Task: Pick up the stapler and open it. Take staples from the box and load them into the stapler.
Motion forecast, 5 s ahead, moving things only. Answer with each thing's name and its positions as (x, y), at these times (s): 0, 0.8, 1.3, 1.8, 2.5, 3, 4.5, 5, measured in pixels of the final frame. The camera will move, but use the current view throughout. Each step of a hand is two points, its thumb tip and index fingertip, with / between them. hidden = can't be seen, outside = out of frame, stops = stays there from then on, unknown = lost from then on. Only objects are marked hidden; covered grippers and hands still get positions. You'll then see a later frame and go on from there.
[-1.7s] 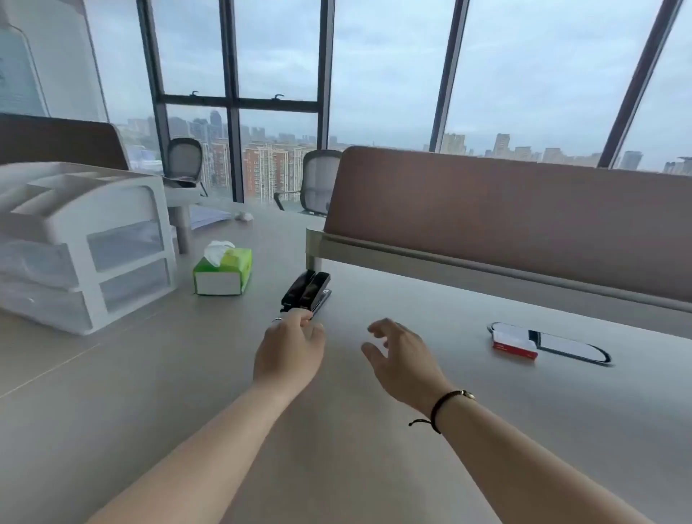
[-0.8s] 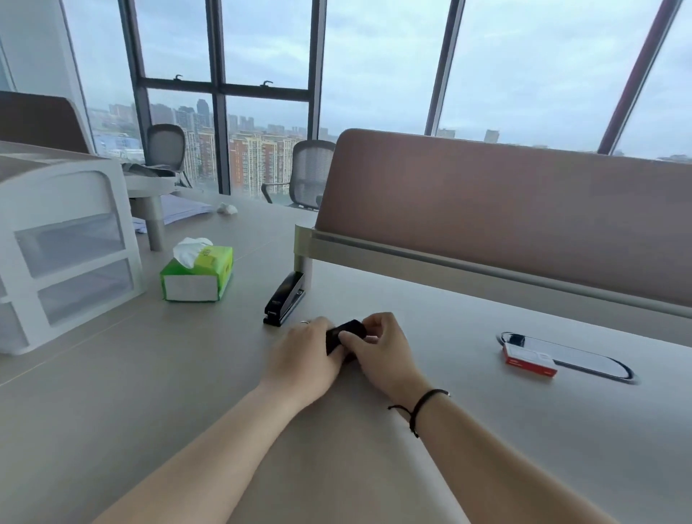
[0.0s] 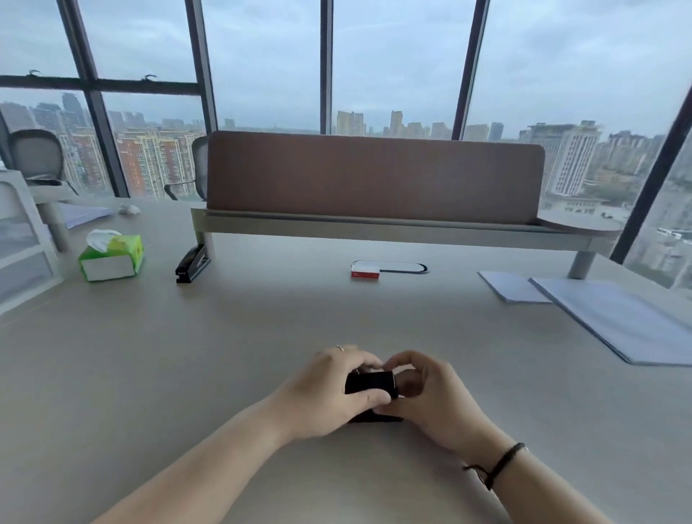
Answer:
black stapler: (367, 393) (333, 402) (314, 404) (318, 405) hidden hidden (325, 423) (325, 423)
red and white staple box: (365, 271) (365, 271) (365, 271) (365, 271) (365, 270) (355, 316) (349, 347) (332, 346)
left hand: (387, 392)/(388, 368) (323, 346)/(319, 335) (250, 402)/(250, 385) (270, 390)/(276, 373) (359, 272)/(348, 254) (343, 325)/(343, 310) (320, 361)/(322, 336) (317, 359)/(315, 336)
right hand: (380, 415)/(386, 380) (375, 423)/(380, 403) (378, 423)/(381, 401) (380, 424)/(373, 389) (356, 274)/(371, 260) (351, 324)/(354, 311) (355, 360)/(353, 337) (319, 341)/(322, 338)

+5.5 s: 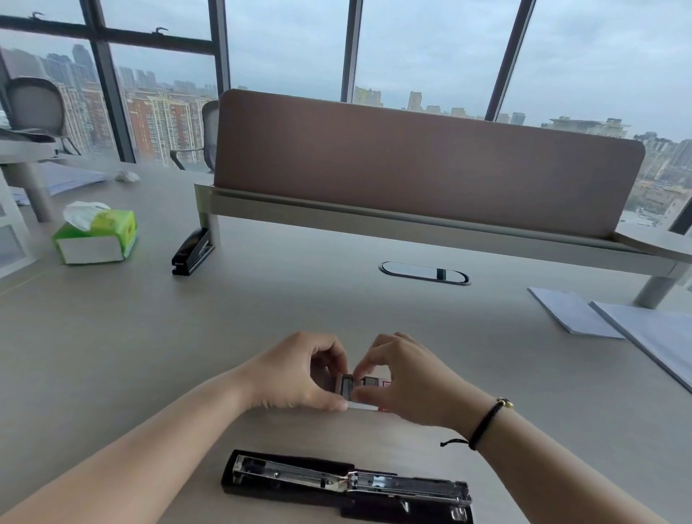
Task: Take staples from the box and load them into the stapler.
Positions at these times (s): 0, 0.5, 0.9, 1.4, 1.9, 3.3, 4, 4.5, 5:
black stapler: (348, 488) (348, 488) (348, 488) (348, 488) (348, 488) (389, 479) (382, 481) (403, 471) (402, 476)
red and white staple box: (364, 391) (364, 391) (369, 395) (389, 388) stops
strip of silver staples: (362, 385) (358, 382) (356, 385) (417, 423) (427, 461) (437, 485) (437, 485) hidden hidden
left hand: (347, 405)/(346, 373) (346, 406)/(346, 373) (346, 407)/(345, 373) (425, 474)/(410, 432) (437, 488)/(432, 468) (408, 512)/(417, 450) (385, 499)/(410, 422) (424, 516)/(431, 482) (421, 514)/(422, 479)
right hand: (349, 389)/(349, 377) (348, 390)/(350, 376) (351, 383)/(360, 383) (428, 419)/(436, 424) (444, 461)/(459, 475) (450, 519)/(453, 503) outside/(450, 515) (447, 523)/(443, 488) (465, 479)/(449, 479)

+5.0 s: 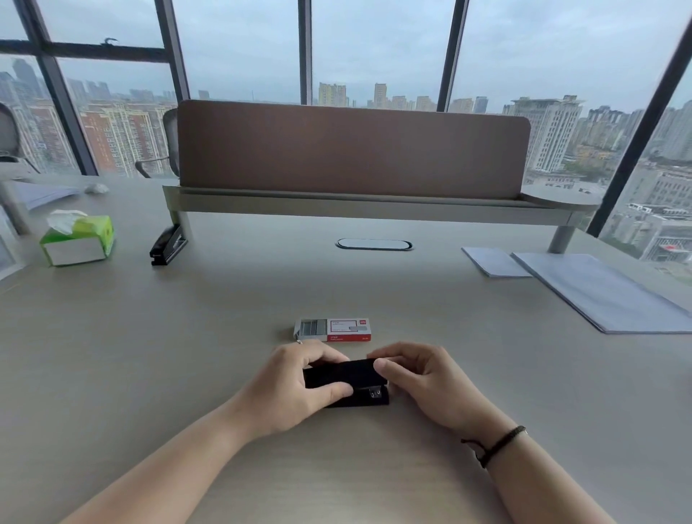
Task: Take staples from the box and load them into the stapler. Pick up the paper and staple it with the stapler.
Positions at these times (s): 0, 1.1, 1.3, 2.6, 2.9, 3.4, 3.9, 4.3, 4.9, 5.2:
black stapler: (346, 381) hidden hidden hidden hidden (339, 389) (339, 389) (344, 392) stops
small white paper: (495, 261) (495, 261) (494, 256) (486, 246) (476, 244) (441, 309) (435, 387) (429, 409) (424, 410) (424, 411)
left hand: (348, 387)/(349, 367) (464, 266)/(469, 263) (470, 263)/(478, 262) (475, 246)/(477, 252) (465, 239)/(466, 243) (420, 282)/(416, 301) (385, 336)/(385, 357) (394, 334)/(356, 355) (392, 343)/(358, 358) (391, 343)/(358, 359)
right hand: (377, 362)/(367, 364) (489, 273)/(501, 269) (488, 268)/(502, 279) (486, 255)/(494, 259) (494, 237)/(506, 230) (455, 306)/(446, 287) (444, 372)/(434, 370) (433, 390)/(421, 383) (427, 389)/(416, 378) (428, 391)/(418, 377)

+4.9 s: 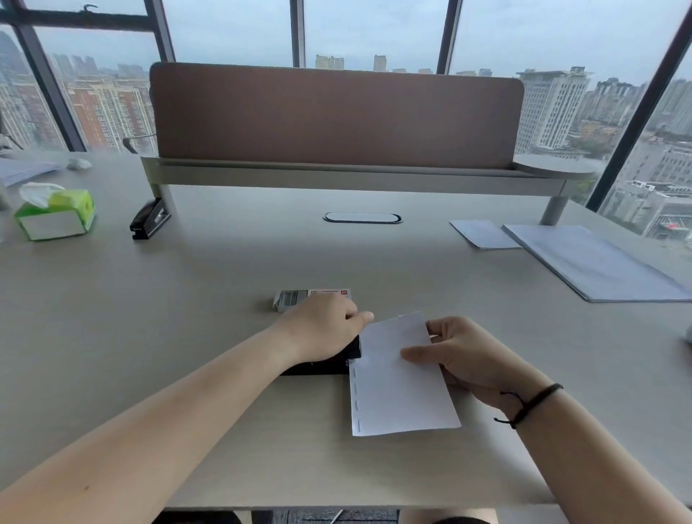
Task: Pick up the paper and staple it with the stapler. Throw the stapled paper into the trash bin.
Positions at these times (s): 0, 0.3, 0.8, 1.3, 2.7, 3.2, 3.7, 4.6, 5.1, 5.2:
small white paper: (400, 376) (400, 377) (400, 378) (400, 378) (392, 281) (453, 314) outside outside outside outside
left hand: (369, 311)/(334, 326) (369, 311)/(334, 326) (367, 309)/(344, 335) (360, 311)/(345, 335) (339, 289)/(351, 296) (388, 307)/(397, 320) outside outside outside outside
right hand: (402, 355)/(393, 345) (403, 357)/(394, 344) (399, 347)/(392, 347) (402, 341)/(392, 347) (417, 306)/(413, 320) (490, 341)/(497, 359) outside outside outside outside

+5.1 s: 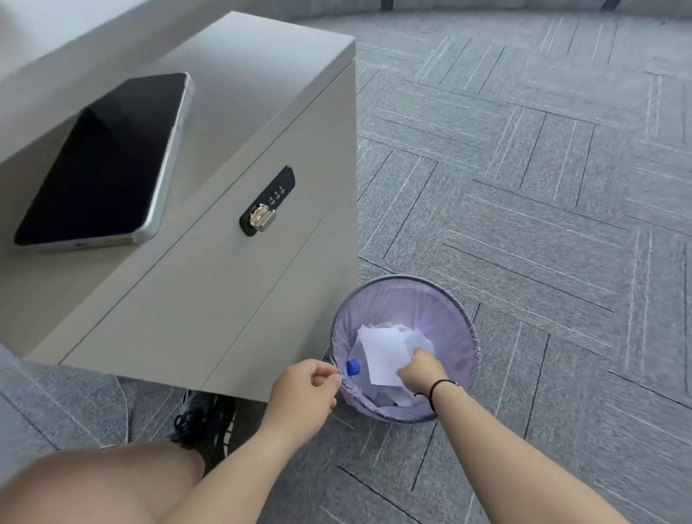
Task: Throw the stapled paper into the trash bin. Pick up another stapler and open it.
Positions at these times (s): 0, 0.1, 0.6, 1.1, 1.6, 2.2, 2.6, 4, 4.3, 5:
small white paper: (386, 354) (384, 350) (362, 424) hidden hidden hidden hidden hidden hidden hidden
left hand: (335, 374)/(341, 375) (338, 371)/(344, 371) (265, 339)/(277, 344) unknown
right hand: (407, 372)/(410, 364) (400, 374)/(404, 360) (329, 344)/(333, 322) unknown

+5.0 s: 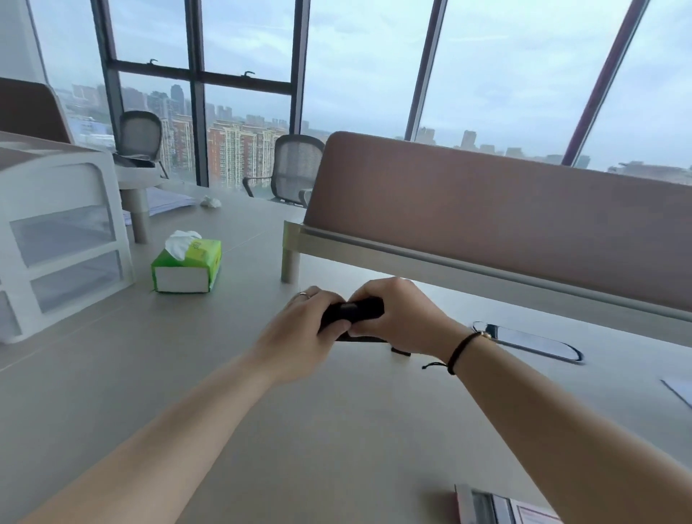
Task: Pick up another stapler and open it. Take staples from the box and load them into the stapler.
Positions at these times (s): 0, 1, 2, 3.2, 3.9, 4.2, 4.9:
black stapler: (353, 318) outside outside outside stops
red and white staple box: (506, 509) (506, 509) (506, 509) outside outside outside outside
strip of silver staples: hidden hidden hidden outside outside (525, 515) outside
left hand: (344, 318)/(345, 304) outside outside (500, 506)/(482, 514) (483, 504)/(448, 518) (512, 486)/outside outside
right hand: (353, 329)/(351, 313) outside outside outside outside outside outside

